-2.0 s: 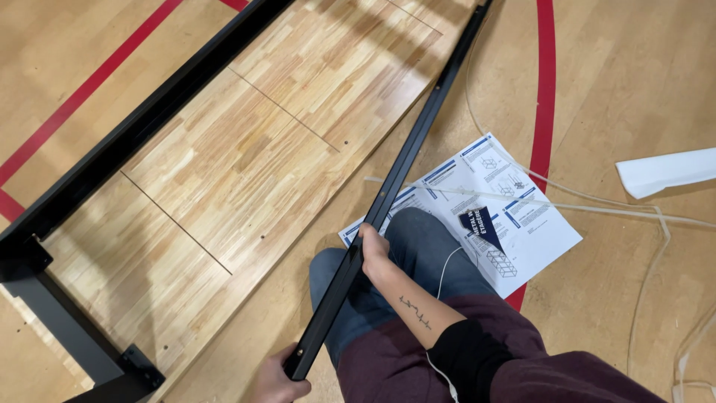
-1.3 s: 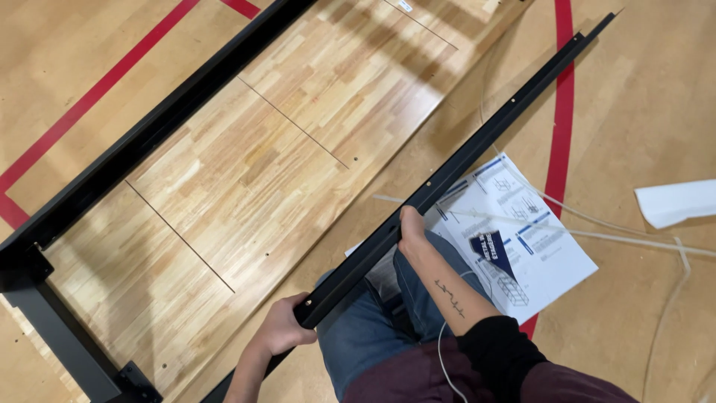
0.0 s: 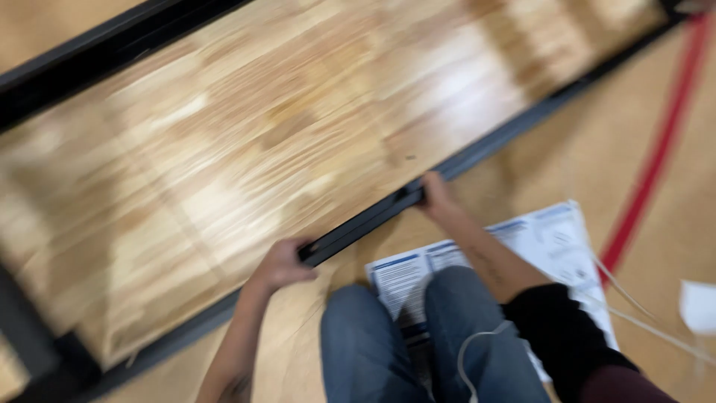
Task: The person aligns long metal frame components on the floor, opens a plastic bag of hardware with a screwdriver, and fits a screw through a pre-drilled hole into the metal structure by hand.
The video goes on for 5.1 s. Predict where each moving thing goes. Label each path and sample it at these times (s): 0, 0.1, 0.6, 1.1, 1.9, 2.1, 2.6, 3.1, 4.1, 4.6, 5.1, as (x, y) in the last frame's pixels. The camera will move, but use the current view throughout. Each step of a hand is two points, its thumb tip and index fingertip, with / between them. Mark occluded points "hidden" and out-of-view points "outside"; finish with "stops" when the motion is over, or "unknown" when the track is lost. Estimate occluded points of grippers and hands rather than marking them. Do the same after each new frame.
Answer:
long black metal rail: (405, 197) (389, 201) (409, 200) (419, 195) (430, 164) (426, 173) (422, 175) (300, 151) stops
left hand: (319, 271)/(320, 243) (308, 271)/(307, 243) (319, 272)/(321, 240) (309, 264)/(316, 236) (386, 211)/(389, 195) (379, 221)/(383, 204) (374, 219)/(377, 205) (355, 265)/(333, 239) (344, 400)/(317, 355) outside outside
right hand: (412, 184)/(404, 174) (403, 181)/(398, 177) (428, 190)/(418, 180) (422, 187)/(424, 189) (485, 128)/(502, 136) (477, 138)/(494, 146) (467, 140)/(485, 140) (496, 223)/(489, 227) (385, 363)/(374, 340) outside outside

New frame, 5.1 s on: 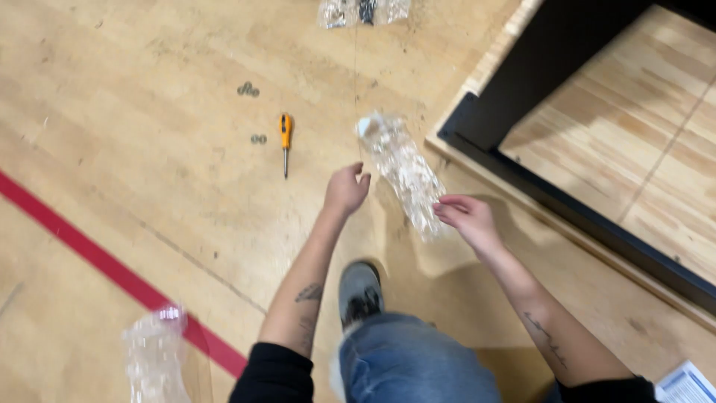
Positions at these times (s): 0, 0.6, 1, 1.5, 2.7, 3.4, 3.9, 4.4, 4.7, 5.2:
clear hardware bag with black screws: (365, 10) (365, 10) (362, 12) (315, 106) (338, 178) (326, 173) (335, 173) (336, 178) stops
orange-handled screwdriver: (285, 143) (285, 143) (285, 143) (285, 143) (285, 143) (290, 144) (384, 198) (380, 201) (369, 196) (362, 200)
left hand: (366, 175)/(361, 165) (367, 47)/(364, 27) (361, 36)/(366, 27) (300, 137)/(301, 123) (349, 192)/(347, 185) (344, 184)/(342, 174) (347, 185)/(341, 178) (342, 189)/(342, 190) stops
right hand: (437, 208)/(441, 201) (406, 115)/(425, 89) (408, 120)/(428, 97) (409, 87)/(429, 87) (369, 190)/(365, 178) (283, 145)/(274, 143) (382, 193)/(380, 203) (374, 202)/(380, 202) (366, 198)/(376, 203) (359, 202)/(367, 204)

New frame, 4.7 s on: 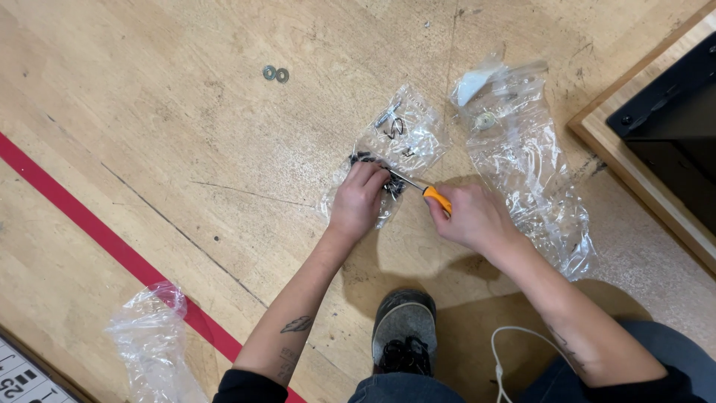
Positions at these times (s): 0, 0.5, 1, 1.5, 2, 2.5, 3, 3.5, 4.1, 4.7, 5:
clear hardware bag with black screws: (380, 170) (382, 171) (377, 170) (386, 170) (390, 182) (395, 184) (402, 182) (386, 204) (365, 204) (378, 205) (377, 208)
orange-handled screwdriver: (430, 191) (416, 191) (410, 185) (435, 210) (406, 196) (381, 191) (385, 188) (392, 182) (349, 212) (369, 209) (369, 209)
left hand: (386, 177)/(386, 179) (387, 182)/(389, 178) (366, 167)/(345, 154) (365, 157)/(359, 167) (374, 159)/(367, 167) (374, 175)/(372, 179) (379, 170)/(381, 169) (386, 172)/(378, 178) (331, 198)/(336, 202) (368, 205)/(359, 199) (364, 201)/(355, 199)
right hand: (428, 206)/(442, 214) (413, 206)/(424, 206) (409, 199)/(416, 193) (434, 223)/(435, 228) (406, 210)/(418, 217) (373, 198)/(388, 207) (393, 201)/(401, 206) (404, 193)/(413, 195) (341, 223)/(354, 230) (366, 217)/(374, 220) (367, 219)/(374, 221)

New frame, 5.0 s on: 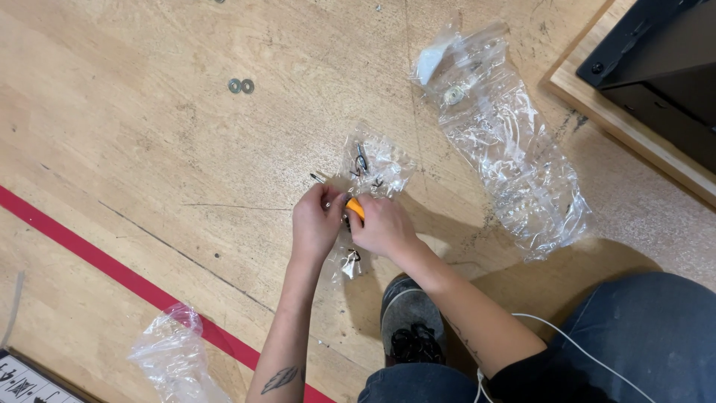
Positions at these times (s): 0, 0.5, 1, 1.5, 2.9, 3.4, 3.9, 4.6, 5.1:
clear hardware bag with black screws: (360, 201) (361, 200) (344, 186) (339, 187) (351, 186) (348, 184) (377, 185) (383, 161) (387, 161)
orange-handled screwdriver: (352, 204) (344, 207) (336, 193) (333, 191) (352, 174) (422, 176) (409, 208) stops
left hand: (346, 197)/(338, 196) (339, 204)/(340, 202) (328, 190)/(327, 184) (325, 194)/(334, 194) (322, 202)/(332, 213) (331, 184)/(316, 185) (357, 192)/(338, 174) (360, 188)/(346, 171) (368, 174)/(368, 162)
right hand: (351, 214)/(360, 215) (344, 219)/(356, 219) (338, 204)/(350, 202) (349, 195)/(349, 198) (364, 175)/(372, 178) (418, 186)/(421, 159) (373, 170)/(370, 168) (406, 143)/(406, 135) (383, 174)/(374, 160)

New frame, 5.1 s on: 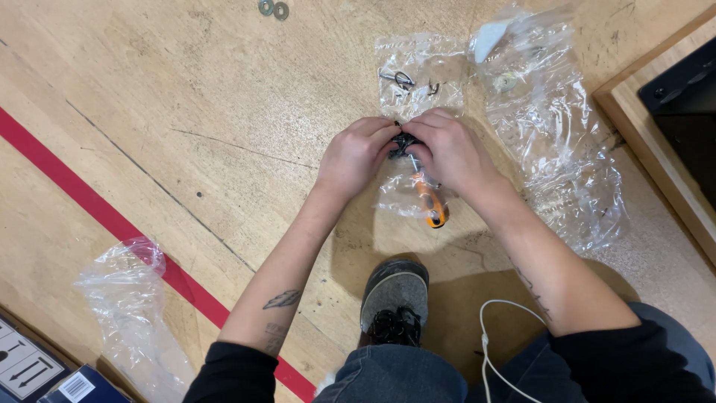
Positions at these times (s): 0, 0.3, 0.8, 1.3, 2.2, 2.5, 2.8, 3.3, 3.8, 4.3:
clear hardware bag with black screws: (412, 137) (411, 139) (411, 147) (412, 148) (403, 157) (397, 152) (418, 144) stops
small black screw: hidden hidden hidden hidden (419, 107) (461, 124) (513, 145) (686, 201) (704, 150) (692, 147)
left hand: (394, 144)/(397, 132) (396, 137)/(394, 136) (397, 141)/(395, 139) (403, 168)/(401, 168) (395, 176)/(389, 172) (384, 168)/(376, 168) (446, 153)/(444, 131) (674, 125)/outside (647, 124)/(699, 96) (647, 127)/(698, 93)
right hand: (410, 149)/(404, 131) (408, 148)/(407, 143) (405, 152)/(409, 148) (412, 166)/(426, 162) (415, 138)/(406, 127) (418, 112)/(412, 112) (501, 151)/(510, 122) (665, 209)/(685, 206) (691, 154)/(702, 160) (693, 152)/(680, 149)

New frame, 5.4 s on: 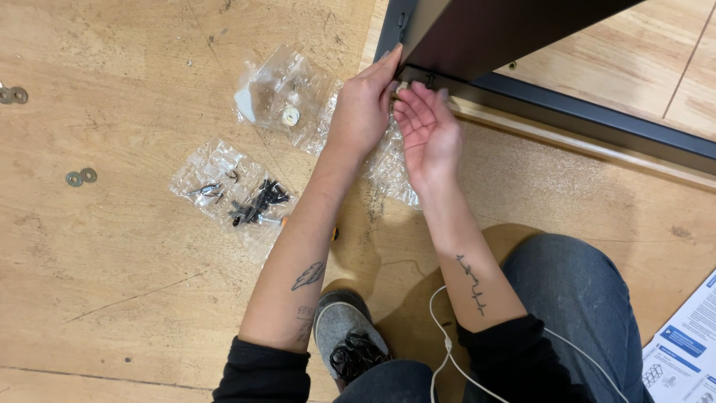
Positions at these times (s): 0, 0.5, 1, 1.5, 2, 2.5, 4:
right hand: (440, 90)/(413, 86) (426, 90)/(427, 86) (421, 85)/(418, 90) (438, 89)/(411, 85) (415, 88)/(421, 86) stops

